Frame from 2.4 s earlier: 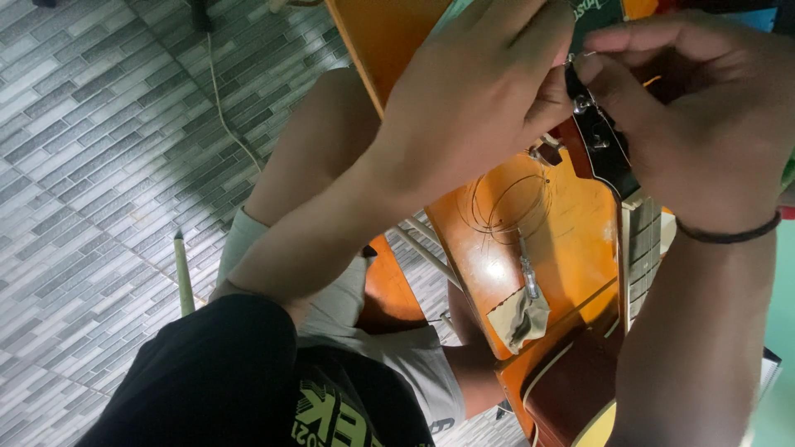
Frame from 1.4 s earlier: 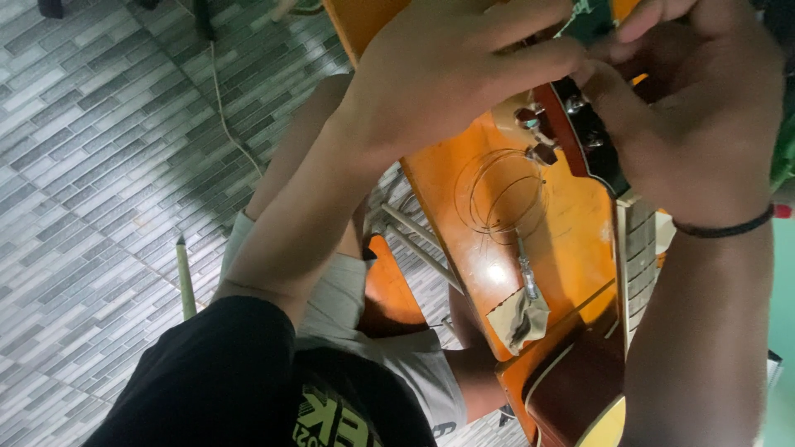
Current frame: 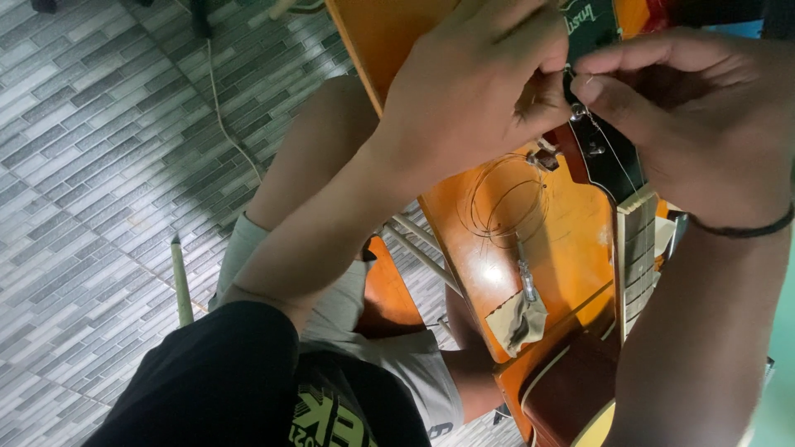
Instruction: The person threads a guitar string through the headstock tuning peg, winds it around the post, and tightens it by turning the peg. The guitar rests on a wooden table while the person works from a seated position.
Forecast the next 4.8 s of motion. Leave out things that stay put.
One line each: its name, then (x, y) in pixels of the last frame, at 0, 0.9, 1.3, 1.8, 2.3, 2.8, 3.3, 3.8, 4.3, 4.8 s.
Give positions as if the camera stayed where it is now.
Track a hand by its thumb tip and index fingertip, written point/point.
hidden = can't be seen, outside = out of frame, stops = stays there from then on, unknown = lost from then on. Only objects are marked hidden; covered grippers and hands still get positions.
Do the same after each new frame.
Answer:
right hand: (574, 75)/(588, 57) (582, 57)/(581, 53) (585, 65)/(581, 57) (572, 73)/(566, 60) (577, 68)/(611, 51) (586, 67)/(586, 55) (582, 67)/(568, 77) (580, 63)/(585, 60) stops

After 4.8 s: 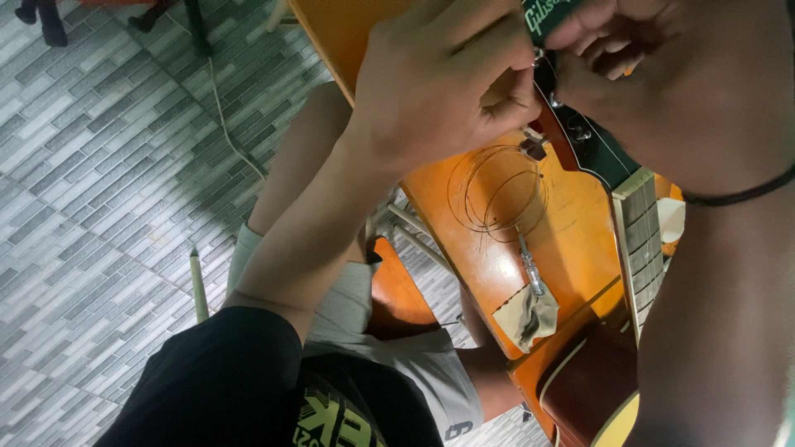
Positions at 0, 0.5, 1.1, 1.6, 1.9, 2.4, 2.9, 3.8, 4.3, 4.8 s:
thin metal guitar string: (578, 109) (578, 107) (578, 109) (576, 108) (575, 105) (582, 113) (577, 99) (576, 100) (548, 61) (547, 63)
left hand: (506, 53)/(500, 74) (505, 46)/(498, 73) (509, 51)/(501, 77) (508, 48)/(502, 69) (511, 46)/(504, 64) (525, 41)/(509, 62) (514, 43)/(507, 64) (520, 47)/(501, 68) (525, 51)/(517, 57) (531, 77)/(509, 71)
right hand: (558, 52)/(555, 46) (558, 45)/(558, 49) (556, 45)/(554, 50) (553, 48)/(540, 45) (570, 51)/(570, 6) (554, 63)/(598, 10) (571, 53)/outside (557, 55)/(598, 25) (559, 77)/(602, 24) (570, 82)/(612, 20)

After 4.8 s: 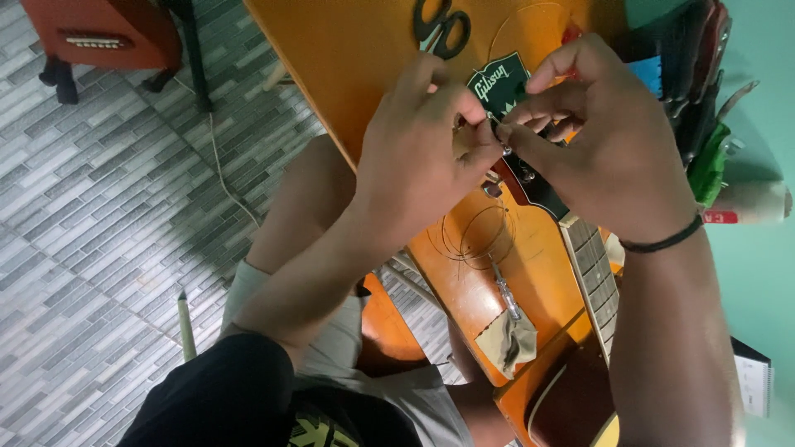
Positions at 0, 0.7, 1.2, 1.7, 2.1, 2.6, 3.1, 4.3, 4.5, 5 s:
left hand: (486, 131)/(467, 128) (469, 130)/(460, 129) (467, 127)/(457, 130) (478, 126)/(456, 134) (478, 132)/(462, 112) (467, 118)/(459, 132) (464, 116)/(458, 118) (477, 126)/(459, 109) (479, 135)/(463, 128) (474, 118)/(462, 114)
right hand: (515, 135)/(538, 92) (501, 123)/(515, 150) (508, 128)/(511, 137) (500, 132)/(508, 132) (502, 128)/(506, 135) (500, 132)/(504, 131) (508, 126)/(514, 141) (508, 122)/(498, 126) stops

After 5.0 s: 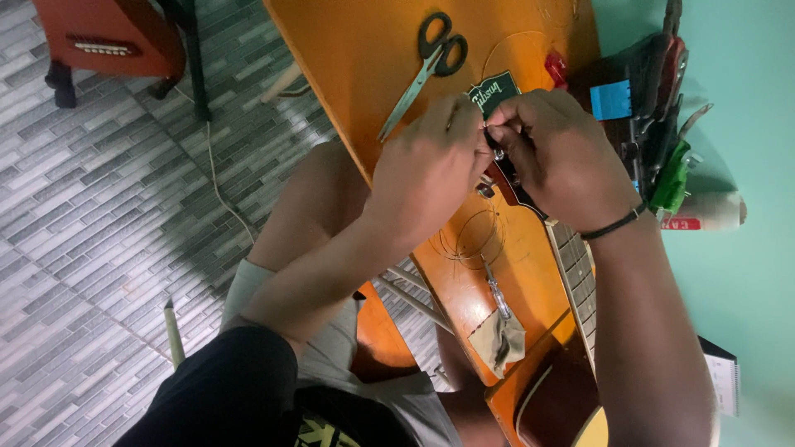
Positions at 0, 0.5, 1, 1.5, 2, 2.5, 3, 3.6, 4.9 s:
thin metal guitar string: (486, 129) (485, 130) (484, 125) (520, 156) (537, 130) (565, 172) (553, 195) stops
pale green guitar tuning peg: hidden hidden hidden (454, 137) (447, 99) (454, 117) (464, 156) (457, 149) (456, 146)
left hand: (474, 125)/(463, 122) (459, 131)/(455, 128) (475, 139)/(460, 106) (460, 157)/(438, 127) (437, 110)/(434, 103) (449, 123)/(447, 113) (468, 160)/(451, 174) (461, 155)/(452, 164) (460, 161)/(453, 158)
right hand: (501, 133)/(495, 130) (501, 132)/(493, 129) (493, 132)/(488, 118) (543, 143)/(530, 120) (592, 246)/(610, 225) (578, 261)/(603, 237) (575, 267)/(594, 247) (572, 264)/(588, 248) (567, 267)/(583, 250)

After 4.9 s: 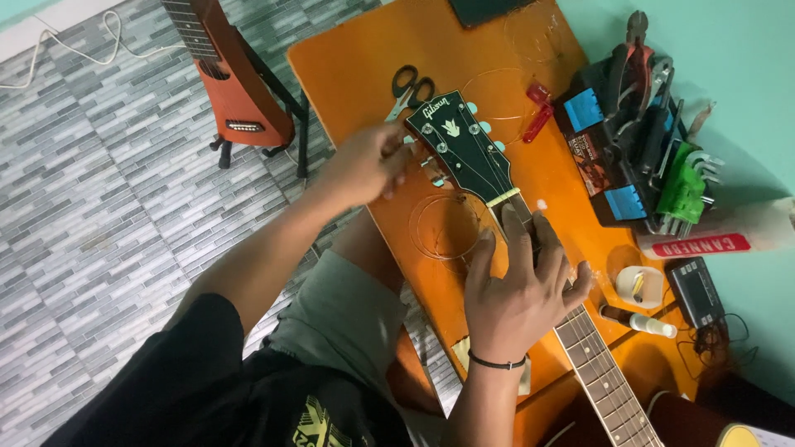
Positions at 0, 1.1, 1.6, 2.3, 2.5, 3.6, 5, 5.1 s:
left hand: (409, 150)/(413, 153) (407, 141)/(410, 161) (411, 138)/(410, 170) (408, 134)/(407, 164) (411, 139)/(403, 162) (408, 134)/(416, 173) (375, 174)/(403, 140) (408, 144)/(409, 169)

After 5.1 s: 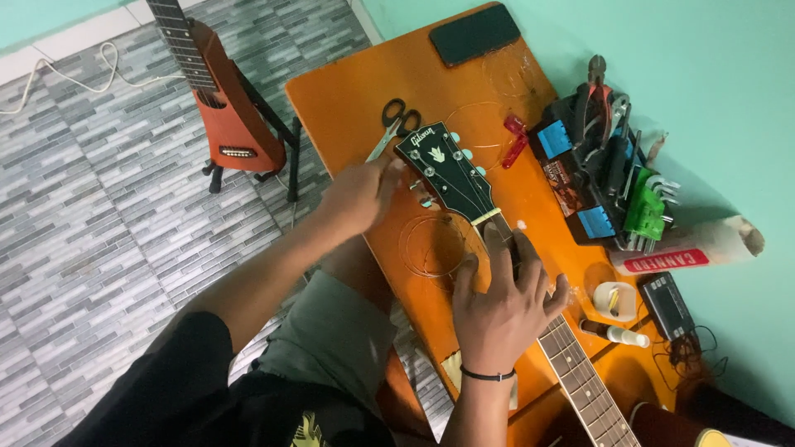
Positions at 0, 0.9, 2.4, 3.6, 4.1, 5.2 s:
left hand: (398, 166)/(399, 189) (378, 184)/(395, 162) (385, 179)/(395, 152) (403, 181)/(389, 166) (394, 176)/(392, 172) (396, 163)/(399, 189)

